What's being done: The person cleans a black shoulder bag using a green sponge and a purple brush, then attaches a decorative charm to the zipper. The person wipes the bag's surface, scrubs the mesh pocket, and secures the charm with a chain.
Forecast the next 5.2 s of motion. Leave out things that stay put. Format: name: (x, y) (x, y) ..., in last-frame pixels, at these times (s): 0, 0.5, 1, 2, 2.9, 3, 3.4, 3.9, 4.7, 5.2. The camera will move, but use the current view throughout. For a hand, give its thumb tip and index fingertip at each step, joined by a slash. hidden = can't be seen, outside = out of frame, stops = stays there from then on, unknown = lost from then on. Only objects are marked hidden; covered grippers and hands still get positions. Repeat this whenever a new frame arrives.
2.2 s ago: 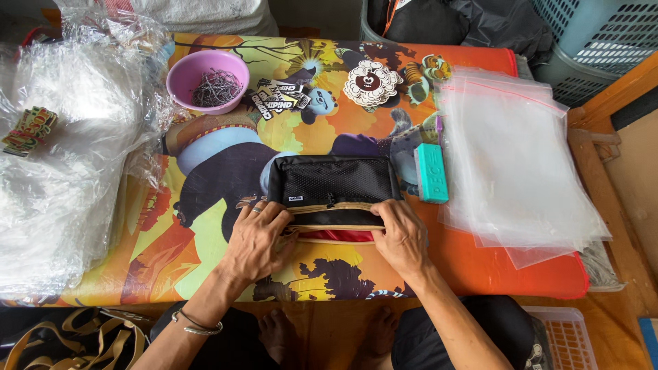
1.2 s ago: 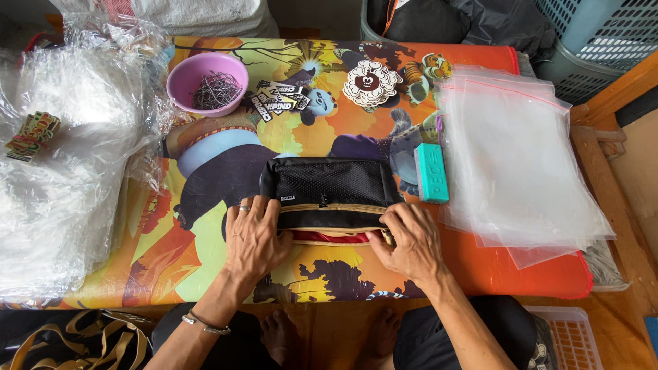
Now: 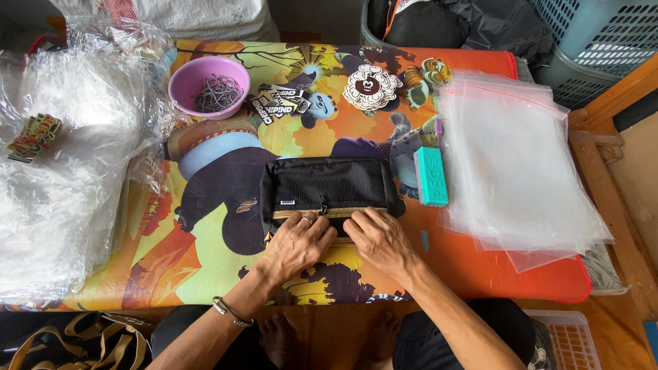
black bag with tan zippers: (331, 195) (334, 199) (336, 197) (337, 193) (337, 216) (337, 217) (335, 226) (330, 237) stops
purple toothbrush: (439, 129) (439, 129) (439, 129) (439, 129) (439, 129) (445, 144) (455, 132) (338, 173) (350, 173) (389, 170)
left hand: (325, 236)/(324, 235) (287, 248)/(299, 235) (290, 237)/(285, 222) (330, 253)/(330, 218) (300, 235)/(307, 230) (294, 239)/(307, 220) (313, 262)/(304, 218) (316, 286)/(292, 218) (309, 219)/(289, 187) (313, 211)/(295, 170)
right hand: (354, 229)/(355, 231) (387, 240)/(377, 223) (390, 237)/(377, 224) (360, 252)/(361, 217) (459, 162)/(459, 158) (446, 161)/(448, 154) (452, 137)/(453, 130) (363, 176)/(358, 180) (368, 181)/(364, 178) (413, 181)/(411, 178)

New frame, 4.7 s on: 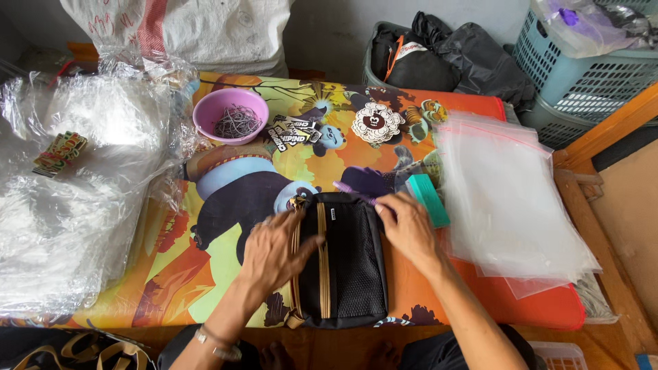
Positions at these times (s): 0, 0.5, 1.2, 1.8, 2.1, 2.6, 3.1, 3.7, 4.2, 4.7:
black bag with tan zippers: (340, 260) (340, 256) (337, 257) (337, 243) (337, 243) (338, 246) (339, 249) stops
purple toothbrush: (366, 198) (402, 196) (353, 290) (358, 294) (358, 314) (424, 257) (368, 253) (362, 261) (376, 198) (391, 194)
left hand: (323, 240)/(304, 210) (326, 234)/(310, 195) (314, 336)/(299, 247) (310, 314)/(314, 259) (306, 302)/(315, 273) (325, 309)/(306, 294) (326, 307)/(305, 293) (330, 288)/(312, 274) (335, 288)/(320, 240) (336, 286)/(320, 241)
right hand: (378, 206)/(374, 204) (420, 208)/(418, 206) (371, 288)/(366, 287) (376, 289)/(375, 297) (378, 305)/(368, 302) (451, 265)/(443, 255) (384, 256)/(375, 249) (375, 260)/(369, 257) (392, 208)/(389, 202) (417, 220)/(402, 202)

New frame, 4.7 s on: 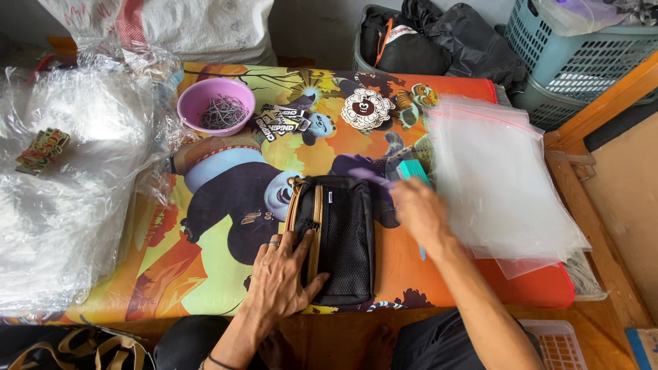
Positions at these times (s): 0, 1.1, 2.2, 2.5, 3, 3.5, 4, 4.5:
black bag with tan zippers: (332, 239) (333, 212) (330, 224) (326, 226) (327, 230) (332, 250) (328, 250) (322, 246)
purple toothbrush: (380, 181) (397, 280) (403, 254) (409, 261) (384, 236) (351, 195) (331, 192) (342, 184)
left hand: (328, 274)/(311, 230) (326, 278)/(313, 231) (302, 283)/(301, 265) (307, 282)/(294, 268) (337, 277)/(323, 235) (346, 287)/(331, 229) (346, 285)/(328, 234) (356, 303)/(341, 257)
right hand: (407, 207)/(393, 189) (417, 285)/(409, 288) (430, 248)/(427, 248) (424, 258)/(428, 259) (403, 236)/(400, 235) (367, 203)/(366, 202) (349, 200)/(345, 198) (356, 187)/(362, 190)

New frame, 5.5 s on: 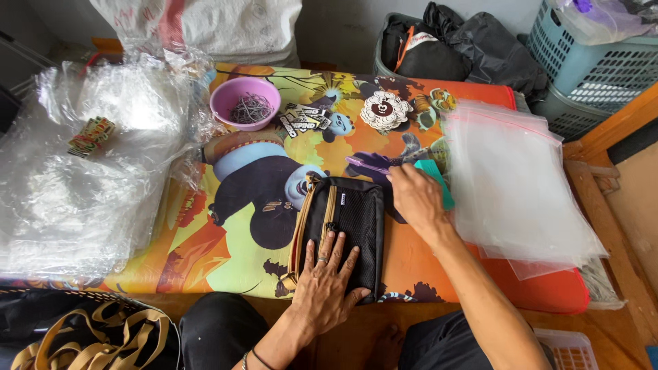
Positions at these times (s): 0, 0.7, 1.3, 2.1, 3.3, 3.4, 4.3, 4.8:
purple toothbrush: (376, 170) (385, 185) (431, 200) (428, 195) (352, 193) (341, 201) (376, 234) (426, 205)
left hand: (368, 290)/(358, 246) (368, 290)/(357, 247) (304, 283)/(348, 252) (314, 244)/(318, 233) (336, 276)/(323, 260) (335, 274)/(322, 257) (335, 284)/(320, 259) (322, 278)/(314, 256)
right hand: (390, 176)/(395, 176) (397, 193)/(397, 193) (445, 215)/(443, 212) (442, 214)/(436, 210) (363, 199)/(370, 202) (353, 208)/(360, 210) (394, 241)/(399, 247) (444, 222)/(447, 221)

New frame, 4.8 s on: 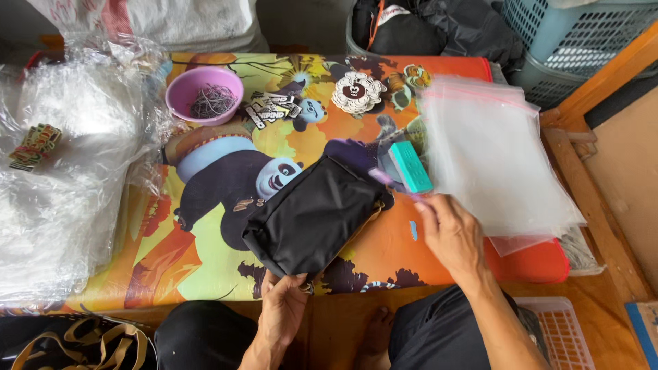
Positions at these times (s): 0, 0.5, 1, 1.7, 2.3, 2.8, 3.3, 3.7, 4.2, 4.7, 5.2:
black bag with tan zippers: (314, 217) (312, 219) (307, 222) (284, 164) (320, 210) (335, 212) (336, 203) stops
purple toothbrush: (403, 190) (396, 164) (338, 168) (449, 170) (445, 178) (441, 185) (441, 185) (441, 185) hidden hidden hidden
left hand: (302, 275)/(292, 253) (303, 280)/(291, 260) (305, 277)/(293, 254) (289, 234)/(291, 194) (310, 296)/(329, 245) (327, 263)/(307, 215) (296, 188)/(297, 175) (309, 203)/(304, 171) (308, 201)/(303, 172) (225, 120)/(225, 118) (200, 97)/(208, 100)
right hand: (422, 206)/(426, 205) (415, 169)/(415, 168) (353, 174)/(362, 177) (456, 183)/(452, 178) (432, 164)/(436, 165) (360, 192)/(371, 180) (366, 189)/(369, 175) (363, 188)/(366, 177) (368, 165)/(370, 163) (285, 109)/(284, 106) (231, 99)/(224, 96)

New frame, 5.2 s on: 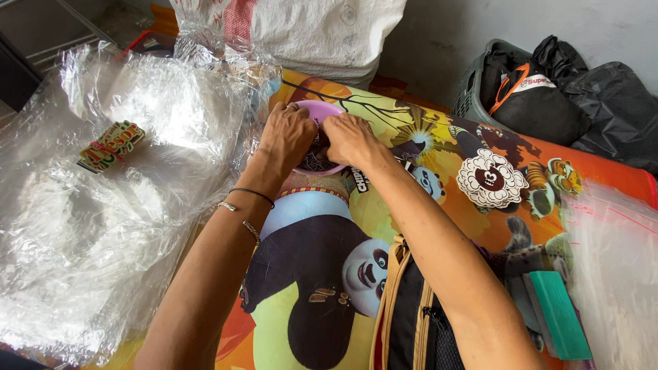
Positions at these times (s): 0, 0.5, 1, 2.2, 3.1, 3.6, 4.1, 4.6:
thin black-and-white chain: hidden hidden (352, 109) (417, 321) (417, 321) (417, 321) (439, 307) (505, 350)
brown and white skull-and-bones charm: (489, 179) (489, 179) (489, 179) (489, 179) (491, 179) (485, 291) (427, 359) outside
left hand: (299, 132)/(305, 136) (304, 125)/(321, 92) (329, 122)/(329, 118) (475, 187)/(473, 180) (489, 179)/(484, 152) (488, 281)/(481, 276) (425, 357)/(419, 331) (491, 360)/(491, 351)
right hand: (335, 146)/(328, 140) (336, 117)/(336, 119) (407, 98)/(411, 100) (516, 182)/(524, 178) (501, 178)/(514, 173) (500, 276)/(501, 257) (461, 314)/(461, 315) outside

